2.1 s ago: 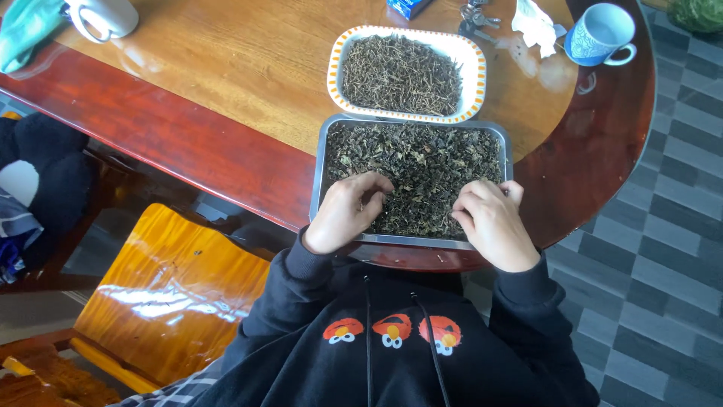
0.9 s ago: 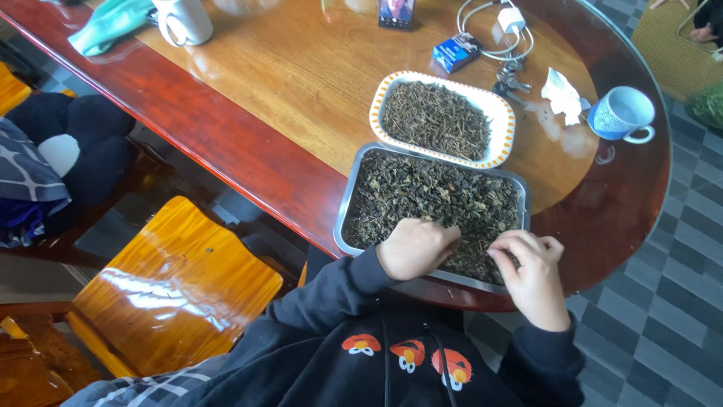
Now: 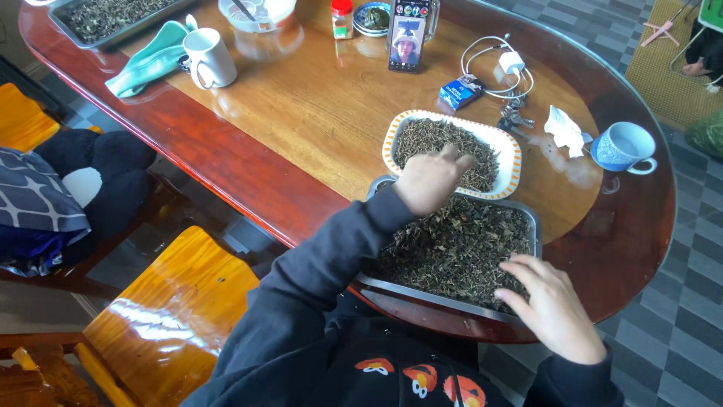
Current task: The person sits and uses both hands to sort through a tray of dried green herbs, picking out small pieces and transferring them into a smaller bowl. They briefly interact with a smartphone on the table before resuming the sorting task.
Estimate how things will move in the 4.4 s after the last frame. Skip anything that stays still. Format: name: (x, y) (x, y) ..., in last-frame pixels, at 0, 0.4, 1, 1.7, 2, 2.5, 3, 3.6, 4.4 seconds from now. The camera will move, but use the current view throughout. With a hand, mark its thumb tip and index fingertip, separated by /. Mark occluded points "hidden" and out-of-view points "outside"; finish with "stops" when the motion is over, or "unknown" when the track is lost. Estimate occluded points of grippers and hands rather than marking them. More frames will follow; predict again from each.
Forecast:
left hand: (439, 177)/(472, 161) (481, 293)/(500, 263) (494, 263)/(503, 259) (440, 294)/(448, 245) (435, 281)/(444, 250) (408, 244)/(419, 244) (402, 248)/(418, 244) (466, 281)/(456, 269) (454, 261)/(449, 260)
right hand: (498, 294)/(502, 265) (517, 291)/(522, 267) (520, 293)/(522, 273) (470, 280)/(465, 245) (473, 278)/(466, 250) (502, 280)/(498, 259) (477, 277)/(474, 270) (472, 274)/(466, 272) (466, 285)/(467, 271)

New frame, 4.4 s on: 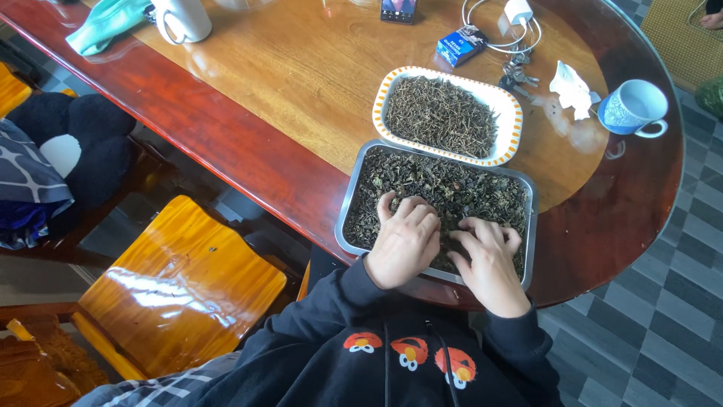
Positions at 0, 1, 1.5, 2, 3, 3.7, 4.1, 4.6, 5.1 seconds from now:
small dried herb stem: hidden (491, 232) (487, 229) (466, 187) hidden hidden hidden hidden hidden
left hand: (438, 231)/(433, 230) (413, 232)/(411, 229) (409, 225)/(404, 227) (404, 225)/(397, 226) (382, 211)/(378, 211) (414, 112)/(411, 112) (435, 192)/(433, 187) (419, 191)/(422, 189) (450, 244)/(445, 233)
right hand: (451, 253)/(452, 240) (499, 234)/(499, 230) (493, 234)/(492, 231) (472, 194)/(471, 191) (439, 224)/(414, 201) (480, 222)/(459, 202) (484, 221)/(477, 204) (467, 244)/(468, 236) (460, 239)/(458, 238)

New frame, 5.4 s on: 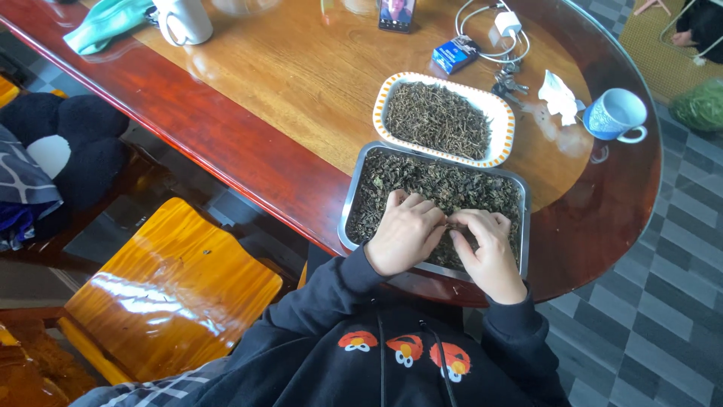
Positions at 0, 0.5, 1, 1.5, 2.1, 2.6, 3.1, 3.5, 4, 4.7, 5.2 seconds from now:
small dried herb stem: (448, 224) (445, 226) (443, 230) (445, 232) (447, 204) hidden hidden hidden hidden hidden hidden
small dried herb stem: hidden hidden hidden hidden hidden hidden (475, 227) (446, 229) (472, 169) hidden hidden
left hand: (442, 229)/(438, 226) (442, 231)/(437, 231) (438, 234)/(435, 226) (428, 240)/(425, 239) (404, 225)/(403, 215) (414, 234)/(415, 228) (423, 231)/(422, 232) (437, 229)/(434, 229) (420, 231)/(420, 226) (415, 233)/(412, 224) (419, 236)/(414, 228)
right hand: (453, 231)/(450, 224) (446, 233)/(449, 235) (447, 234)/(450, 237) (450, 231)/(448, 238) (453, 209)/(450, 203) (459, 229)/(459, 227) (478, 230)/(476, 229) (450, 233)/(449, 225) (471, 166)/(470, 172) (469, 261)/(472, 253) (482, 241)/(484, 239)

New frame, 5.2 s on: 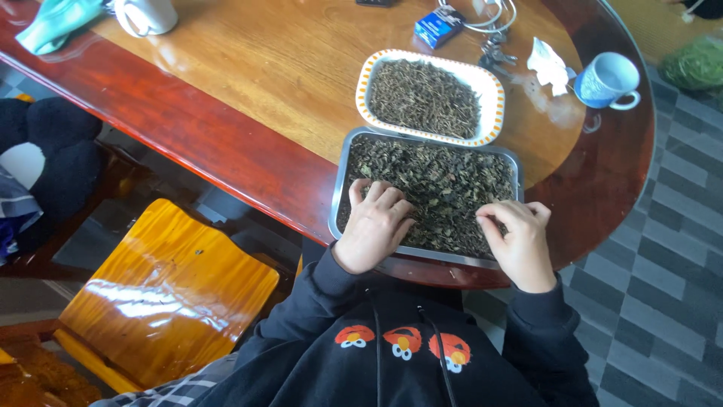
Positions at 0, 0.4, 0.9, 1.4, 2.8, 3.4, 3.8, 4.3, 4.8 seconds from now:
small dried herb stem: hidden hidden (416, 214) (428, 220) (439, 243) (448, 170) hidden hidden hidden
left hand: (412, 220)/(406, 212) (406, 216)/(404, 203) (416, 216)/(408, 215) (427, 222)/(421, 223) (428, 246)/(416, 255) (415, 220)/(412, 210) (364, 200)/(371, 186) stops
right hand: (477, 220)/(479, 217) (450, 194)/(444, 195) (422, 214)/(418, 209) (431, 220)/(430, 220) (459, 228)/(455, 238) (450, 164)/(448, 167) (387, 230)/(378, 174) (406, 213)/(384, 190) (472, 200)/(459, 175)

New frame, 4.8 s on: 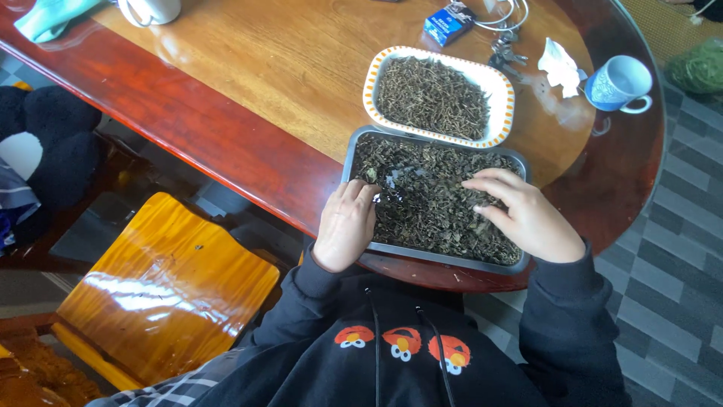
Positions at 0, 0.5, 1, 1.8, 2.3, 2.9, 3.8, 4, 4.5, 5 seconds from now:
left hand: (370, 206)/(378, 193) (439, 214)/(439, 209) (430, 211)/(430, 210) (425, 172)/(434, 176) (453, 84)/(450, 73) outside outside outside (366, 2)/outside (355, 1)/outside
right hand: (478, 208)/(466, 183) (493, 204)/(481, 201) (471, 209)/(466, 201) (469, 157)/(472, 153) (481, 138)/(474, 135) (470, 189)/(449, 186) (470, 184)/(453, 184) (471, 185)/(453, 184) (468, 186)/(451, 182) (447, 184)/(437, 168)

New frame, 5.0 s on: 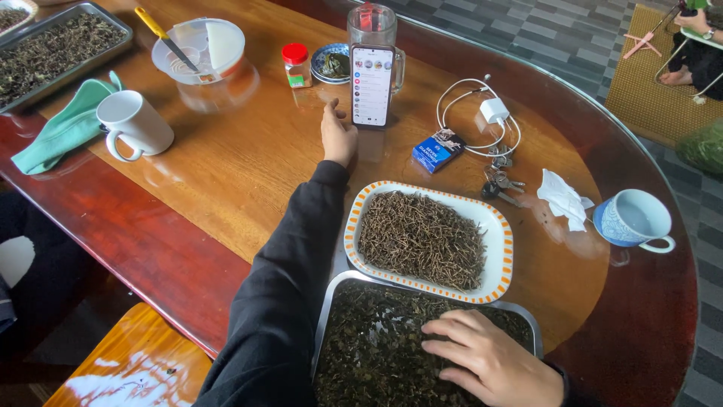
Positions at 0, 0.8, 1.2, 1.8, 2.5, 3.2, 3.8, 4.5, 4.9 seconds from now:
left hand: (346, 127)/(336, 101) (366, 233)/(383, 235) (412, 343)/(406, 321) (402, 356)/(408, 339) (408, 368)/(415, 361) (403, 371)/(406, 350) (362, 206)/(365, 209) (391, 154)/(379, 125) (392, 153)/(378, 125)
right hand: (437, 374)/(424, 349) (437, 365)/(428, 344) (436, 352)/(431, 318) (430, 346)/(428, 331) (428, 369)/(430, 370) (429, 398)/(425, 381) (429, 388)/(420, 371) (432, 381)/(423, 363) (433, 380)/(422, 361)

